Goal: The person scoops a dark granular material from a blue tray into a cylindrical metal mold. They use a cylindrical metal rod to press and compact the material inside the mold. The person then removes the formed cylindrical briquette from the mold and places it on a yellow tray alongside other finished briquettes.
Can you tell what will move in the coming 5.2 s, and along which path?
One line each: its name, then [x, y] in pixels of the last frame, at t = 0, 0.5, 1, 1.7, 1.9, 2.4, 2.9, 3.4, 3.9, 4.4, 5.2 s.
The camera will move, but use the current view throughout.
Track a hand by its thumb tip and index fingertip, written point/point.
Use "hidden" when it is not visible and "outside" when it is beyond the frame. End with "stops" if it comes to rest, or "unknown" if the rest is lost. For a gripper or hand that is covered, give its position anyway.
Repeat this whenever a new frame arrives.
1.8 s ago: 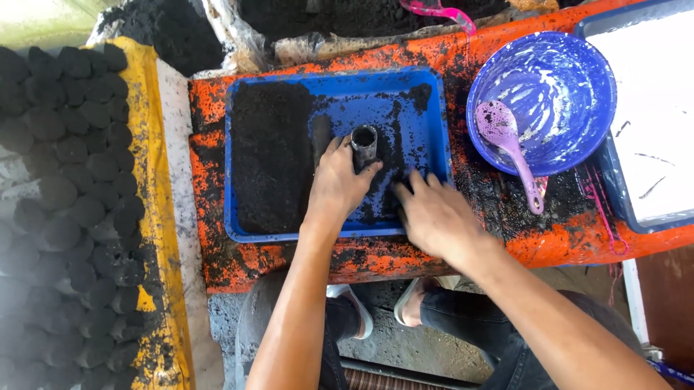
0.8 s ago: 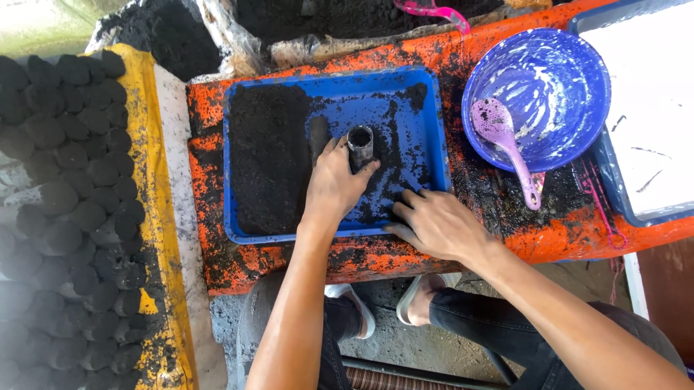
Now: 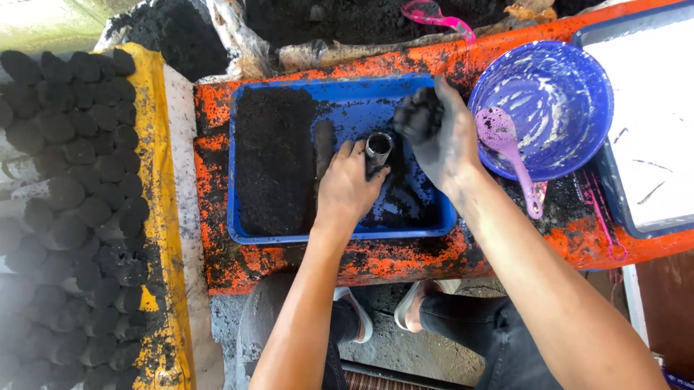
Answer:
right hand: [442, 74]/[420, 100] [361, 132]/[370, 121] [385, 174]/[375, 157] [412, 226]/[405, 227] [420, 229]/[413, 229] [410, 170]/[406, 150] [414, 128]/[404, 109] [401, 225]/[409, 214] [392, 223]/[403, 225] [424, 94]/[419, 116] [355, 107]/[334, 114]

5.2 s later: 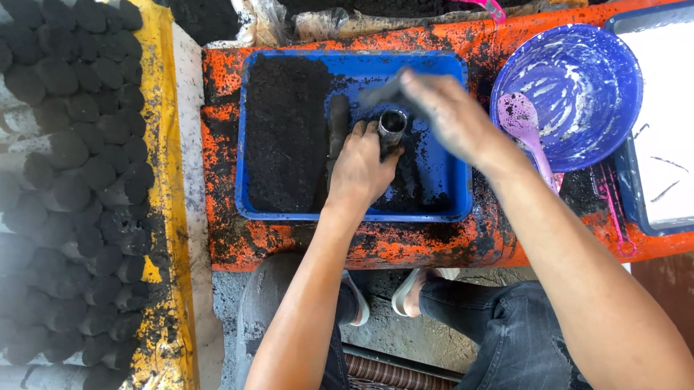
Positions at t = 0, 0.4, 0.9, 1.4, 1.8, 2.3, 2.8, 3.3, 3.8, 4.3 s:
cylindrical metal mold: [391, 129] [391, 130] [388, 128] [389, 127] [390, 128] [392, 126] [392, 127] [392, 129] [398, 128] [408, 138]
dark pressing rod: [338, 127] [338, 127] [338, 127] [338, 127] [338, 127] [338, 127] [338, 127] [338, 127] [338, 127] [326, 105]
left hand: [399, 152]/[377, 130] [396, 149]/[376, 128] [400, 151]/[377, 127] [399, 148]/[377, 129] [399, 148]/[377, 128] [401, 148]/[377, 127] [402, 148]/[382, 129] [402, 148]/[378, 123] [381, 139]/[348, 127] [404, 161]/[391, 138]
right hand: [393, 74]/[362, 84] [391, 201]/[385, 182] [399, 228]/[402, 216] [419, 232]/[422, 209] [417, 225]/[424, 206] [475, 107]/[465, 152] [429, 41]/[403, 69] [375, 83]/[364, 99] [319, 158]/[320, 143] [320, 159]/[326, 110]

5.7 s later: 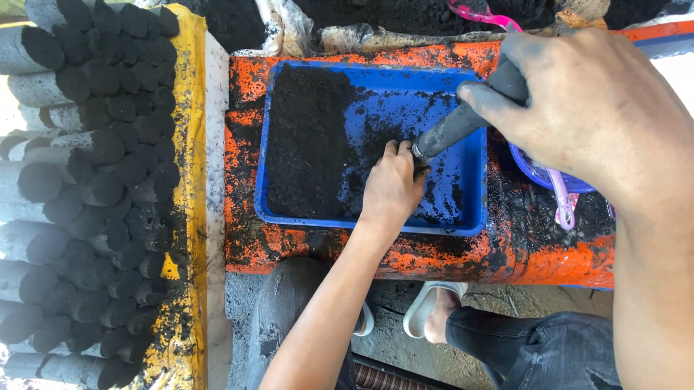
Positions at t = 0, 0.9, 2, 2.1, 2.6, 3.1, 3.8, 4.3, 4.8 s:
cylindrical metal mold: [419, 155] [424, 155] [416, 156] [417, 151] [418, 157] [395, 176] [432, 168] [418, 182] [441, 194]
dark pressing rod: [472, 114] [447, 138] [418, 142] [418, 142] [413, 137] [421, 187] [491, 246] [456, 250] [463, 251]
left hand: [425, 173]/[408, 149] [427, 174]/[413, 157] [422, 175]/[407, 156] [424, 173]/[406, 156] [428, 175]/[404, 159] [403, 182]/[397, 149] [446, 135]/[418, 123] [435, 155]/[424, 161] [465, 170]/[453, 179]
right hand: [468, 91]/[535, 95] [455, 150]/[496, 136] [430, 149]/[437, 135] [436, 142]/[399, 111] [428, 110]/[437, 114] [448, 150]/[443, 146] [452, 255]/[469, 229] [423, 258]/[435, 274] [423, 241]/[426, 264]

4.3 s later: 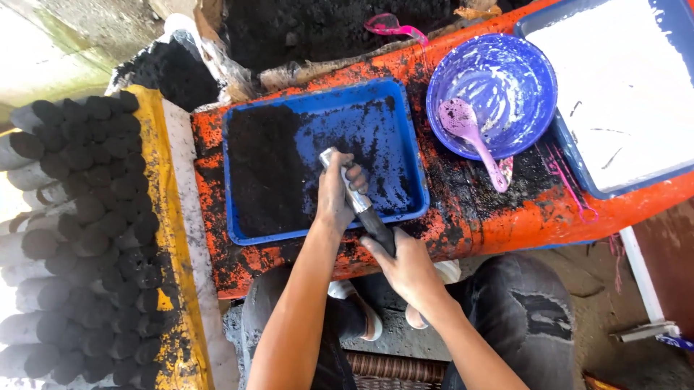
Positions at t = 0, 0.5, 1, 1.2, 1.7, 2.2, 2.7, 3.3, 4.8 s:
cylindrical metal mold: [346, 181] [361, 186] [362, 185] [361, 184] [372, 182] [412, 154] [405, 162] [419, 171] [408, 168]
dark pressing rod: [376, 229] [382, 228] [375, 238] [376, 238] [377, 242] [406, 212] [399, 220] [408, 226] [401, 226]
cylindrical charcoal briquette: hidden [340, 142] [346, 136] [348, 135] [347, 144] [347, 149] [263, 175] outside outside
left hand: [353, 155]/[347, 162] [375, 161]/[368, 171] [373, 159]/[368, 167] [368, 158]/[368, 166] [379, 146]/[385, 158] [359, 160]/[333, 125] [296, 163]/[274, 152] outside outside
right hand: [364, 244]/[383, 256] [362, 230]/[370, 248] [368, 210]/[375, 245] [380, 203]/[364, 241] [370, 218]/[367, 225] [410, 185]/[392, 203] [403, 187]/[394, 204] [409, 195]/[405, 226] [396, 202]/[396, 224]

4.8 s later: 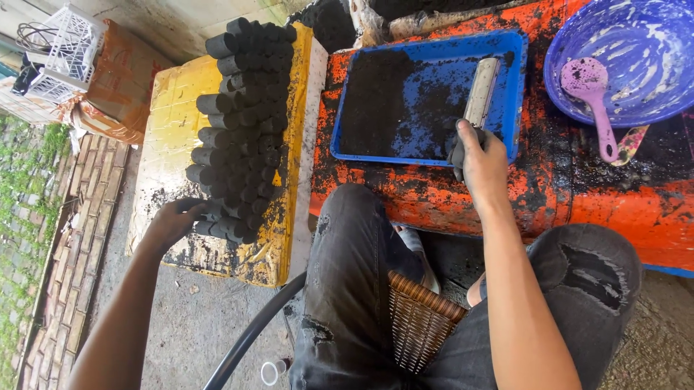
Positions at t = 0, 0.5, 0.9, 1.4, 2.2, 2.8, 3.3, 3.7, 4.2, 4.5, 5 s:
cylindrical metal mold: [481, 92] [478, 91] [467, 87] [422, 103] [388, 82] [357, 79] [347, 82] [345, 83] stops
dark pressing rod: [462, 149] [460, 150] [455, 151] [435, 166] [458, 151] [451, 155] [488, 95] [489, 89] stops
cylindrical charcoal briquette: [192, 206] [213, 207] [213, 207] hidden hidden hidden hidden hidden hidden hidden hidden
left hand: [208, 204]/[206, 199] [170, 170]/[167, 168] [361, 154]/[360, 126] [430, 62]/[410, 81] [371, 48]/[368, 65] [330, 53]/[352, 61] [329, 63]/[348, 69] [326, 67]/[344, 69] [326, 66]/[342, 70] stops
right hand: [461, 123]/[457, 146] [456, 125]/[453, 135] [441, 125]/[444, 147] [433, 131]/[437, 131] [446, 120]/[444, 149] [457, 122]/[431, 154] [455, 110]/[482, 78] [389, 115]/[385, 90] [401, 75]/[395, 65] [389, 111]/[391, 104] [396, 121]/[392, 119]

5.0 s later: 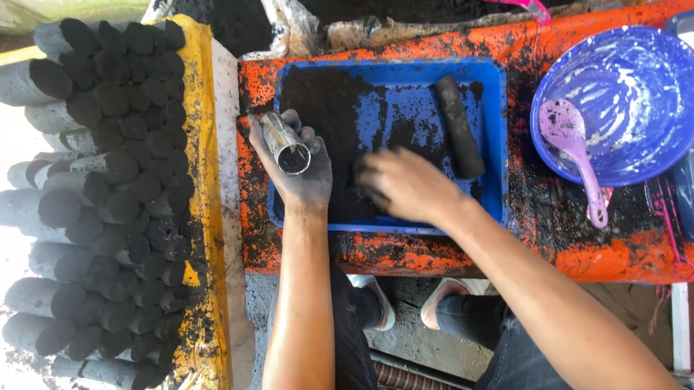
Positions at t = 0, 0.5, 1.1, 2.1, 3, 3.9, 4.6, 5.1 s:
cylindrical metal mold: [285, 144] [292, 146] [296, 152] [311, 144] [309, 146] [328, 130] [339, 124] [342, 120]
left hand: [249, 119]/[278, 124] [254, 119]/[286, 126] [265, 126]/[289, 133] [279, 118]/[303, 124] [275, 117]/[302, 124] [294, 103]/[310, 112] [301, 98]/[321, 110] [305, 98]/[315, 107]
right hand: [371, 193]/[363, 187] [385, 198]/[376, 187] [393, 221]/[385, 217] [435, 220]/[436, 215] [407, 158]/[403, 139] [421, 204]/[424, 165] [443, 224]/[472, 238] [392, 216]/[400, 212]

